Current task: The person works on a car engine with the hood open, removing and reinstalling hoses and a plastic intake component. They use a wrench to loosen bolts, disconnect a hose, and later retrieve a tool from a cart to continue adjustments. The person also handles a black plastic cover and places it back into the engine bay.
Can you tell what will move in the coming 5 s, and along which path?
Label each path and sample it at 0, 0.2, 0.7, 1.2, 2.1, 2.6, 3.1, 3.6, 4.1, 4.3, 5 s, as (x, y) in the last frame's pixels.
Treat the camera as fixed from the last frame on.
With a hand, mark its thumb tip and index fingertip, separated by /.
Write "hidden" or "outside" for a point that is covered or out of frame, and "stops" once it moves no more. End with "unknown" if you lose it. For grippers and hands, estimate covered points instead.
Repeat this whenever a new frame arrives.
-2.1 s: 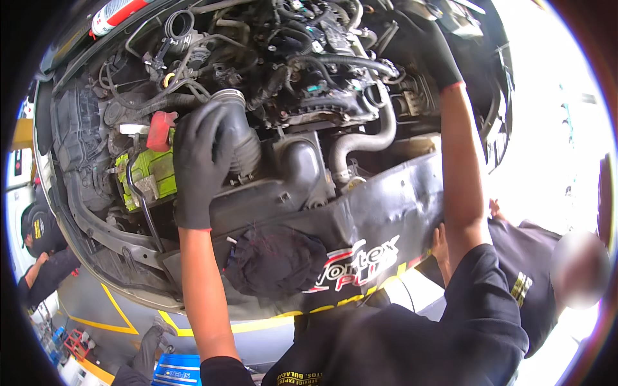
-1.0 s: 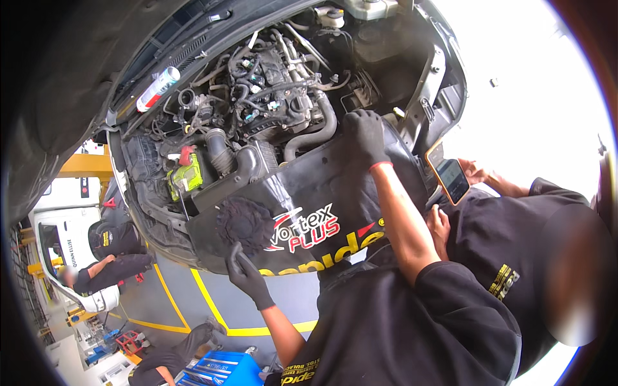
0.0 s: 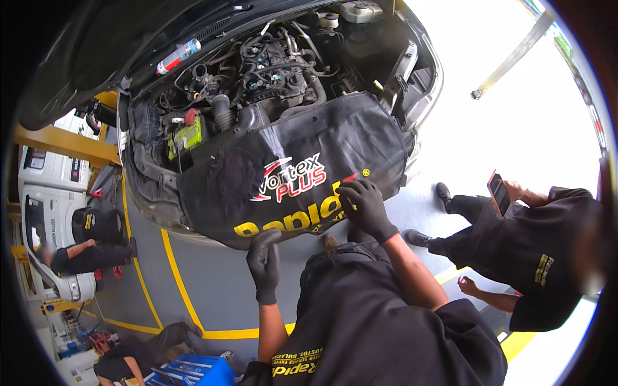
left hand: (272, 244)/(277, 234) (313, 303)/(318, 295) (385, 375)/(445, 354) (496, 346)/(509, 331) (322, 258)/(330, 248) (343, 251)/(348, 238) (349, 248)/(355, 236) (291, 340)/(287, 332) outside outside outside
right hand: (343, 200)/(340, 190) (335, 208)/(330, 198) (365, 191)/(358, 184) (391, 180)/(385, 174) (403, 165)/(409, 163) (409, 169)/(419, 173) (406, 176)/(414, 178) (298, 223)/(289, 218) (220, 330)/(216, 333) (207, 342)/(205, 345) (160, 360)/(159, 360)

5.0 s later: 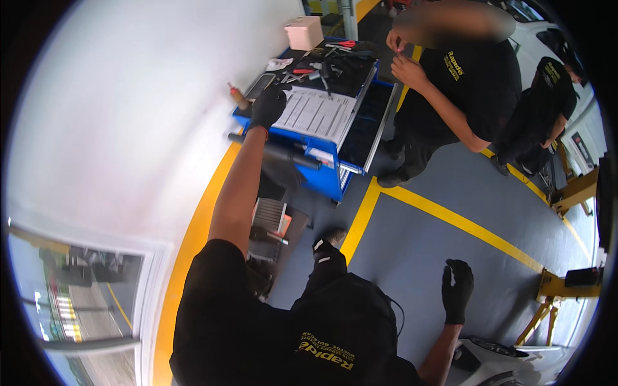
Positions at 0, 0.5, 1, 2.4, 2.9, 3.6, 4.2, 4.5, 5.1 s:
silver combination wrench: hidden hidden (393, 209) hidden outside hidden hidden outside hidden
left hand: (277, 92)/(280, 87) (301, 67)/(300, 66) (385, 211)/(390, 207) outside outside stops
right hand: (446, 270)/(446, 264) (420, 236)/(425, 233) (394, 287)/(408, 284) outside outside outside outside outside outside

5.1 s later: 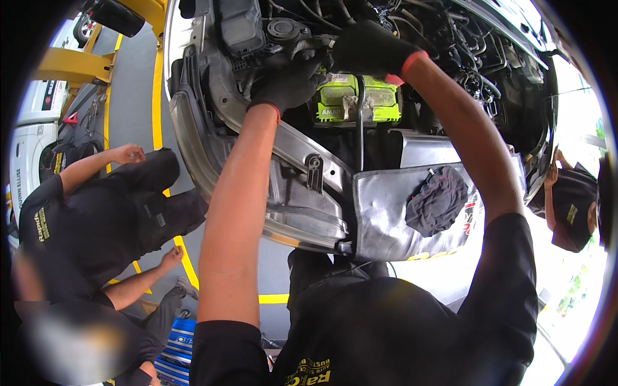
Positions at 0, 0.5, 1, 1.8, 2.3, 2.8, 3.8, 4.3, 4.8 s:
left hand: (317, 77)/(321, 56) (320, 79)/(321, 60) (315, 78)/(321, 60) (312, 78)/(314, 58) (306, 78)/(307, 57) (317, 76)/(328, 49) (311, 77)/(316, 42) (328, 77)/(331, 47) (309, 76)/(309, 41)
right hand: (345, 62)/(343, 57) (329, 59)/(330, 57) (344, 64)/(349, 64) (322, 58)/(322, 54) (315, 54)/(318, 53) (333, 60)/(338, 59) (307, 62)/(313, 53) (316, 61)/(319, 51) (305, 60)/(311, 51)

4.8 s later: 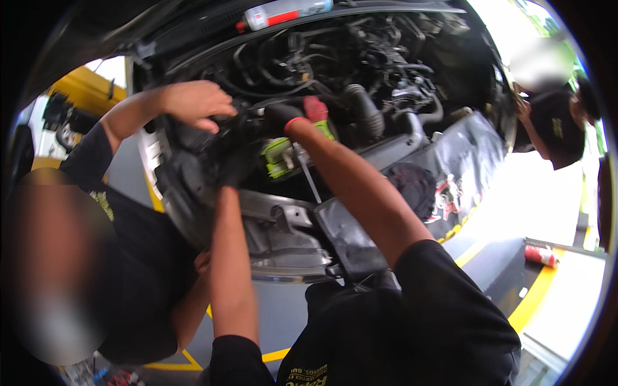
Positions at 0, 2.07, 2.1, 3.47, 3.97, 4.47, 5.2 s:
silver combination wrench: hidden (262, 125) (263, 126) (363, 188) (409, 219) (417, 222) (417, 222)
left hand: (260, 140)/(248, 112) (251, 142)/(255, 133) (253, 141)/(256, 132) (250, 166)/(249, 157) (345, 271)/(343, 250) (368, 329)/(362, 319) (402, 349)/(399, 344)
right hand: (253, 128)/(256, 117) (273, 145)/(268, 128) (273, 145)/(268, 127) (368, 198)/(370, 185) (410, 220)/(418, 193) (444, 255)/(449, 244) (489, 281)/(491, 283)

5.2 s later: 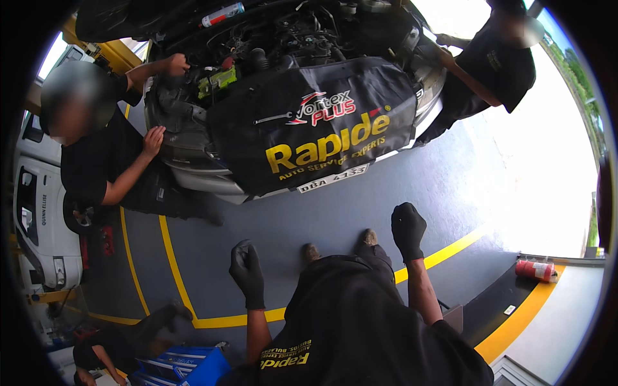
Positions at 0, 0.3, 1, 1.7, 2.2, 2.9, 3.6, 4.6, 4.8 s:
left hand: (249, 248)/(247, 241) (327, 205)/(312, 182) (364, 110)/(354, 103) (323, 66)/(323, 63) (336, 59)/(336, 60) (339, 58)/(336, 55) (321, 43)/(320, 49) (325, 41)/(324, 44) (325, 41)/(325, 44)
right hand: (396, 212)/(398, 214) (449, 218)/(455, 224) (412, 82)/(404, 68) (348, 47)/(344, 47) (339, 55)/(331, 57) (339, 47)/(336, 46) (318, 44)/(313, 41) (329, 50)/(324, 48) (328, 50)/(323, 48)

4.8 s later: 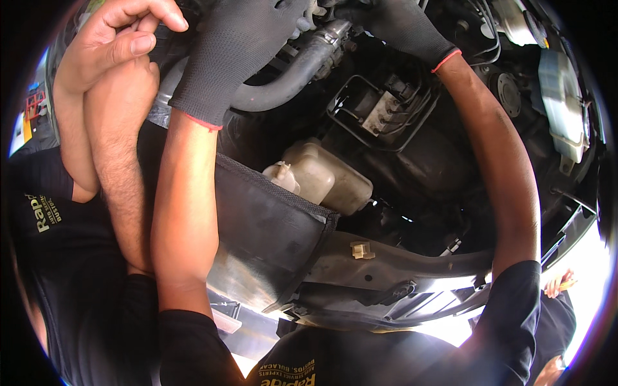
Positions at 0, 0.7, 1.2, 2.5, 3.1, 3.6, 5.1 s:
left hand: outside (318, 5)/outside (318, 12)/(323, 3) (342, 12)/(330, 8) outside (340, 8)/outside outside
right hand: (342, 16)/(332, 1) (341, 18)/(334, 4) (349, 14)/(342, 2) (343, 49)/(338, 41) (337, 46)/(328, 43) (357, 41)/(338, 33) (323, 20)/(319, 19)

